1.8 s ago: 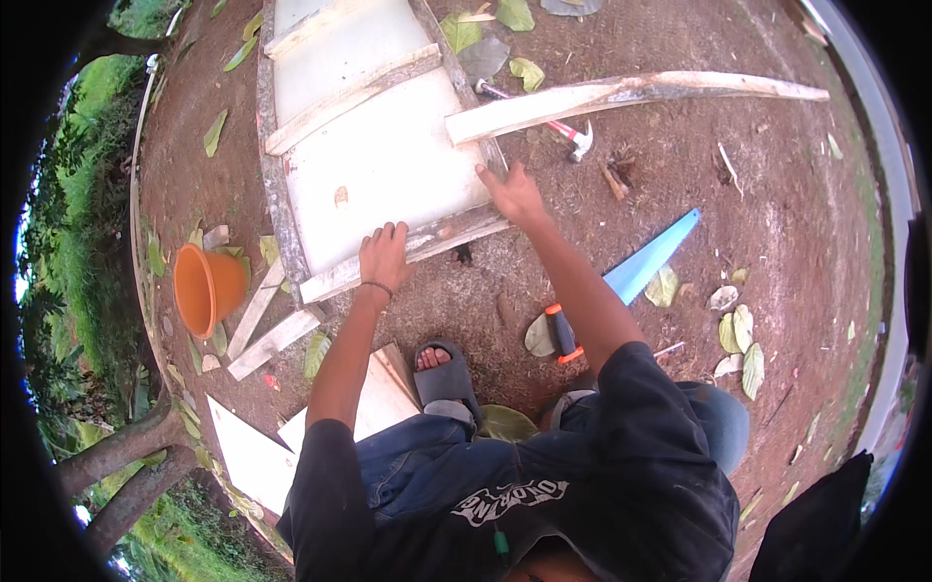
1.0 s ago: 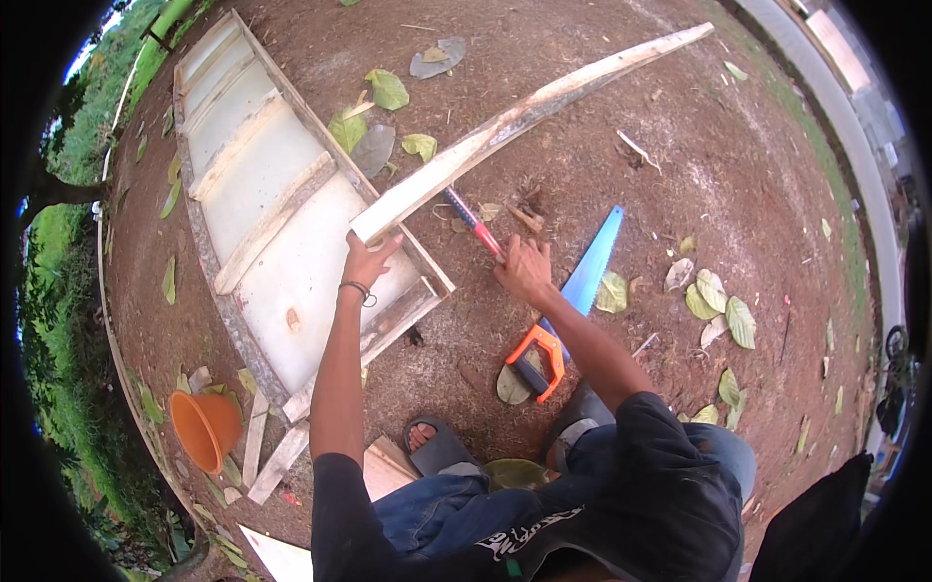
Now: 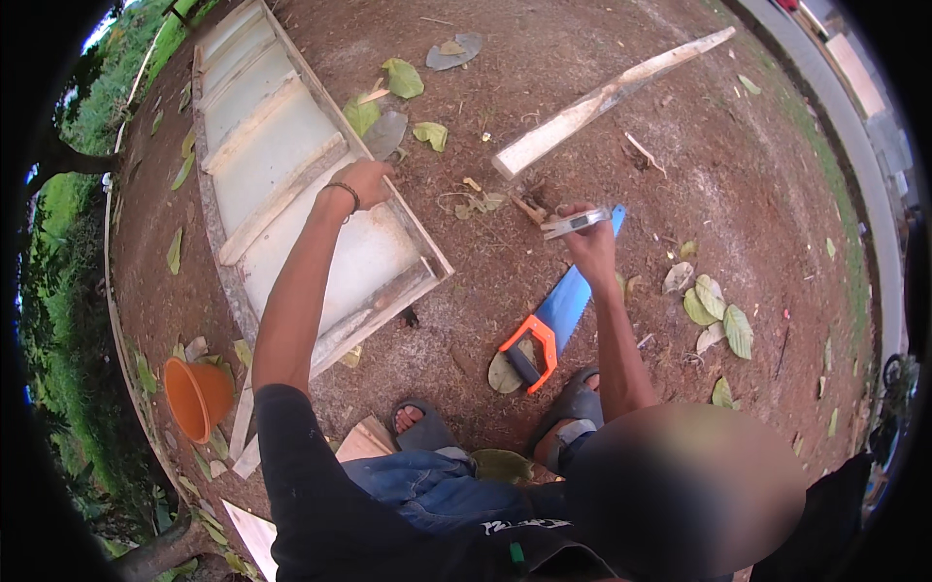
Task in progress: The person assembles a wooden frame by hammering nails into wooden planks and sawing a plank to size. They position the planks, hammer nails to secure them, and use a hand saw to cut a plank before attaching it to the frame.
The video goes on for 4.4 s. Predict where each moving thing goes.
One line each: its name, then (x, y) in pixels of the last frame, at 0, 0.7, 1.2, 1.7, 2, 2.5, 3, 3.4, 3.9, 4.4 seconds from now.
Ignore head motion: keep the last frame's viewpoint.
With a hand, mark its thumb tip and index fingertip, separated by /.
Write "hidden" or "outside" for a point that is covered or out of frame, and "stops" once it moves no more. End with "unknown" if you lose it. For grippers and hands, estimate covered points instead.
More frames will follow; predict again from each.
claw hammer with red and blue handle: (580, 233) (503, 294) (452, 278) (481, 281) (493, 289) (504, 274) (559, 229) (532, 260) (463, 315) (463, 308)
wooden frame with white panel: (284, 182) (284, 182) (284, 182) (284, 182) (284, 216) (285, 206) (326, 173) (338, 168) (332, 163) (324, 154)
weathered wooden crosspiece: (371, 314) (364, 322) (360, 326) (360, 326) (359, 324) (374, 319) (417, 281) (454, 272) (444, 273) (435, 267)
long thin wooden slat: (242, 415) (242, 415) (242, 415) (242, 415) (242, 415) (242, 415) (242, 415) (259, 374) (261, 372) (256, 365)
left hand: (390, 190)/(385, 174) (342, 356)/(321, 339) (342, 367)/(320, 345) (345, 364)/(324, 338) (293, 346)/(265, 348) (293, 355)/(288, 373) (350, 320)/(345, 340) (306, 317)/(276, 303) (305, 327)/(279, 322) (280, 351)/(258, 344)
right hand: (556, 220)/(559, 215) (478, 272)/(490, 273) (430, 272)/(444, 272) (456, 258)/(470, 267) (461, 253)/(477, 263) (474, 233)/(487, 243) (527, 187)/(537, 192) (517, 215)/(538, 218) (477, 250)/(475, 263) (469, 231)/(476, 246)

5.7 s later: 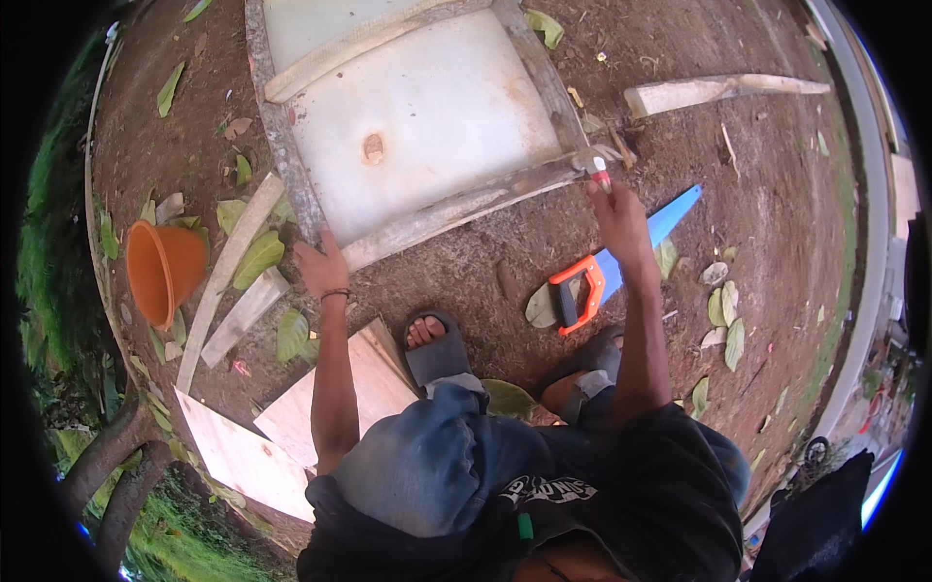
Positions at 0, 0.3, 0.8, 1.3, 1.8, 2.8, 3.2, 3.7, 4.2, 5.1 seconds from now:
claw hammer with red and blue handle: (612, 204) (606, 218) (594, 235) (643, 218) (638, 215) (572, 257) (586, 194) (576, 211) (581, 180) (414, 274)
wooden frame with white panel: (390, 73) (380, 69) (381, 61) (382, 50) stops
weathered wooden crosspiece: (459, 208) (459, 208) (459, 208) (456, 204) (457, 210) (478, 190) (477, 186) (458, 198) (443, 204) (431, 211)
left hand: (325, 225)/(307, 245) (318, 222)/(301, 243) (347, 216)/(312, 213) (523, 194)/(499, 167) (522, 198)/(503, 171) (495, 190)/(486, 161) (493, 194)/(481, 164) (503, 200)/(488, 168) (455, 219)/(436, 172) (319, 234)/(328, 232)
right hand: (601, 183)/(599, 191) (592, 183)/(596, 192) (599, 196)/(585, 191) (637, 205)/(620, 212) (588, 188)/(591, 201) (580, 228)/(575, 231) (582, 185)/(578, 193) (570, 208)/(569, 218) (553, 160)/(564, 175) (397, 277)/(415, 281)

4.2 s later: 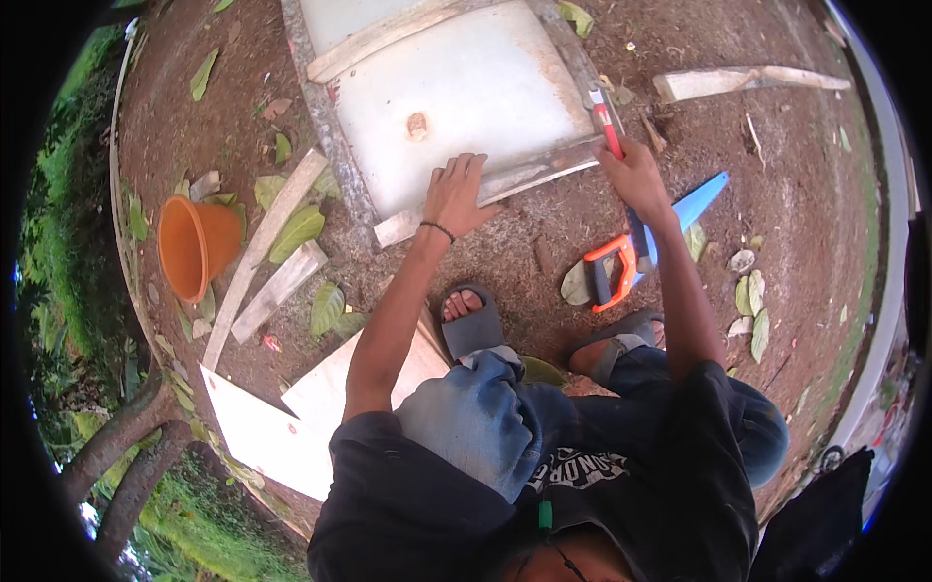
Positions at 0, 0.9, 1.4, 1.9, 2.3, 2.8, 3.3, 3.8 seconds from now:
claw hammer with red and blue handle: (620, 167) (459, 251) (548, 216) (615, 208) (616, 206) (638, 229) (657, 205) (637, 164)
weathered wooden crosspiece: (491, 185) (479, 191) (490, 183) (499, 184) (500, 184) (502, 185) (509, 193) (513, 181)
left hand: (500, 202)/(482, 156) (366, 211)/(374, 211) (423, 190)/(417, 194) (422, 189)/(418, 201) (425, 190)/(420, 203) (456, 221)/(440, 202) (472, 229)/(467, 197) (464, 221)/(456, 191)
right hand: (594, 147)/(605, 162) (443, 253)/(459, 259) (534, 205)/(545, 226) (609, 185)/(609, 207) (602, 187)/(607, 208) (633, 204)/(631, 225) (650, 178)/(644, 187) (627, 134)/(622, 150)

